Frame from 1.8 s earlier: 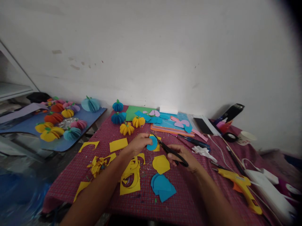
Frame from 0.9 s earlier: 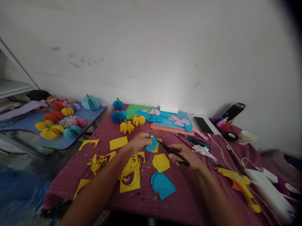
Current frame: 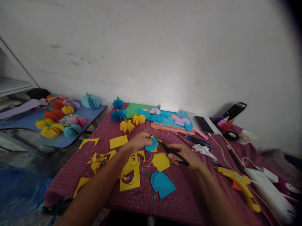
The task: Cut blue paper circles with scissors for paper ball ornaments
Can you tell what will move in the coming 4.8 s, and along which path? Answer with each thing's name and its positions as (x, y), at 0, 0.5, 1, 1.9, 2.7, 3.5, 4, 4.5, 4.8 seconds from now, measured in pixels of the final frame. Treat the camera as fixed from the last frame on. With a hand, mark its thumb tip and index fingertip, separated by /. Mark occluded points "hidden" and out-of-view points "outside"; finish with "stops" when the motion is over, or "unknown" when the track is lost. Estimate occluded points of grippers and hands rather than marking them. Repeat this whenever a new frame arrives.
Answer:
black scissors: (169, 150) (171, 151) (171, 152) (173, 155) (180, 157) (190, 149) (192, 150) (191, 152) (193, 153)
blue rounded paper template: (152, 144) (152, 146) (151, 147) (151, 149) (150, 151) (151, 136) (151, 136) (159, 144) (148, 131)
yellow paper offcut strip: hidden (159, 141) (159, 141) (157, 143) (141, 154) (153, 149) (153, 149) (153, 146) (152, 145)
left hand: (152, 145)/(152, 145) (151, 147)/(155, 147) (152, 147)/(154, 148) (151, 149)/(154, 150) (150, 152)/(148, 152) (152, 137)/(150, 136) (152, 136)/(150, 134) (159, 145)/(158, 143) (151, 132)/(148, 130)
right hand: (168, 156)/(165, 153) (170, 158)/(166, 154) (170, 158)/(165, 154) (171, 160)/(166, 157) (177, 163)/(171, 157) (194, 162)/(187, 144) (194, 163)/(198, 159) (193, 158)/(196, 159) (155, 151)/(158, 142)

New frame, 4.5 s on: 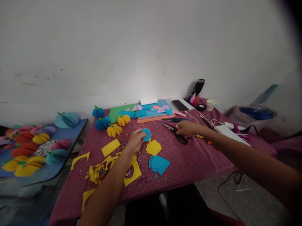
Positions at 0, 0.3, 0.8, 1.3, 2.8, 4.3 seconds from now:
blue rounded paper template: (146, 134) (134, 127) (126, 124) (137, 129) stops
yellow paper offcut strip: (142, 138) (142, 137) (132, 149) hidden hidden hidden
yellow rounded paper piece: (153, 147) (153, 147) (153, 147) hidden (151, 134) (149, 133)
left hand: (147, 135)/(146, 134) (136, 127)/(133, 126) (129, 124)/(127, 124) (139, 128)/(137, 128) stops
right hand: (177, 135)/(179, 135) (146, 142)/(147, 134) (137, 149)/(136, 147) unknown

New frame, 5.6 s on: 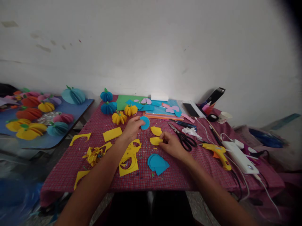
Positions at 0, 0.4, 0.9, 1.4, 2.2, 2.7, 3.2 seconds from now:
blue rounded paper template: (145, 123) (145, 123) (145, 123) (149, 124) (146, 122) (149, 126) (164, 135)
yellow rounded paper cutout: hidden hidden hidden hidden (160, 122) (156, 131) (156, 131)
yellow rounded paper piece: (156, 141) (160, 131) (158, 130) (159, 131) (159, 131) hidden hidden
left hand: (146, 123)/(144, 122) (145, 123)/(144, 123) (146, 123)/(144, 123) (150, 124)/(149, 124) (148, 122)/(148, 122) (151, 127)/(151, 126) (124, 133)/(125, 131)
right hand: (160, 144)/(160, 140) (162, 133)/(163, 134) (162, 128)/(162, 132) (156, 126)/(153, 126) (164, 123)/(162, 125) (159, 131)/(157, 128) (166, 135)/(167, 137)

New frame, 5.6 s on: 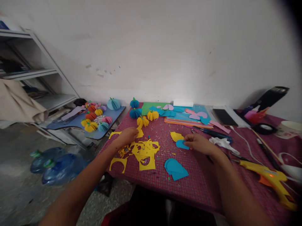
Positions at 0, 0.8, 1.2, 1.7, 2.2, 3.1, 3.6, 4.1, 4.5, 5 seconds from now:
yellow paper rectangle: (139, 132) (137, 130) (135, 129) (141, 127) (182, 133) (177, 131) (177, 132) (177, 128) (178, 128) (174, 127)
left hand: (137, 135)/(137, 136) (133, 133)/(132, 136) (133, 132)/(132, 134) (139, 125)/(138, 127) (180, 132)/(178, 133) (173, 130)/(175, 132) (174, 131)/(176, 133) (175, 131)/(173, 134) (175, 131)/(174, 134) (172, 129)/(171, 131)
right hand: (185, 144)/(185, 145) (187, 146)/(187, 148) (187, 146)/(187, 148) (188, 145)/(187, 146) (183, 132)/(184, 134) (181, 130)/(184, 135) (181, 131)/(182, 134) (183, 129)/(183, 132) (183, 128)/(183, 131) (186, 137)/(185, 137)

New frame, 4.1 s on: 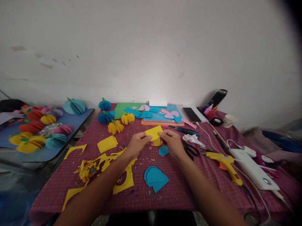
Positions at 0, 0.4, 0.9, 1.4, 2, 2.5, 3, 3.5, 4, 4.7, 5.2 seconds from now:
blue rounded paper template: (163, 151) (163, 151) (163, 151) (167, 150) (155, 149) (153, 149) (155, 148) (154, 147) (154, 147) (153, 147) (155, 143)
yellow paper rectangle: (154, 133) (155, 133) (151, 133) (151, 135) (153, 142) (153, 143) (154, 146) (154, 144) (154, 145) (154, 144) (153, 138)
left hand: (152, 137)/(150, 140) (152, 137)/(152, 139) (149, 134)/(149, 136) (148, 136)/(148, 138) (149, 146)/(150, 149) (147, 150)/(148, 151) (149, 149)/(151, 150) (149, 148)/(150, 149) (145, 150)/(150, 151) (150, 148)/(148, 150) (152, 145)/(148, 146)
right hand: (160, 133)/(160, 136) (160, 133)/(161, 135) (163, 141)/(162, 141) (170, 151)/(168, 150) (161, 149)/(162, 152) (160, 149)/(160, 150) (163, 149)/(165, 142) (160, 149)/(158, 148) (159, 150)/(158, 148) (158, 150)/(158, 149) (162, 141)/(158, 139)

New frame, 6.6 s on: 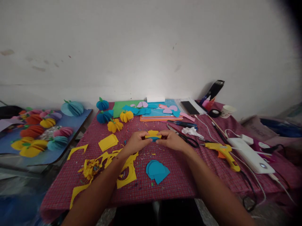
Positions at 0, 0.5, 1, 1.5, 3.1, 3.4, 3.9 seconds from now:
blue rounded paper template: (154, 139) (154, 145) (155, 146) (155, 146) (153, 140) (153, 136) (151, 135)
yellow paper rectangle: (153, 136) (154, 144) (154, 145) (155, 144) (152, 138) (152, 132) (150, 132)
left hand: (152, 139)/(150, 141) (152, 146)/(151, 147) (152, 147)/(154, 148) (152, 145)/(151, 146) (152, 143)/(151, 143) (153, 138)/(150, 137) (154, 137)/(153, 135)

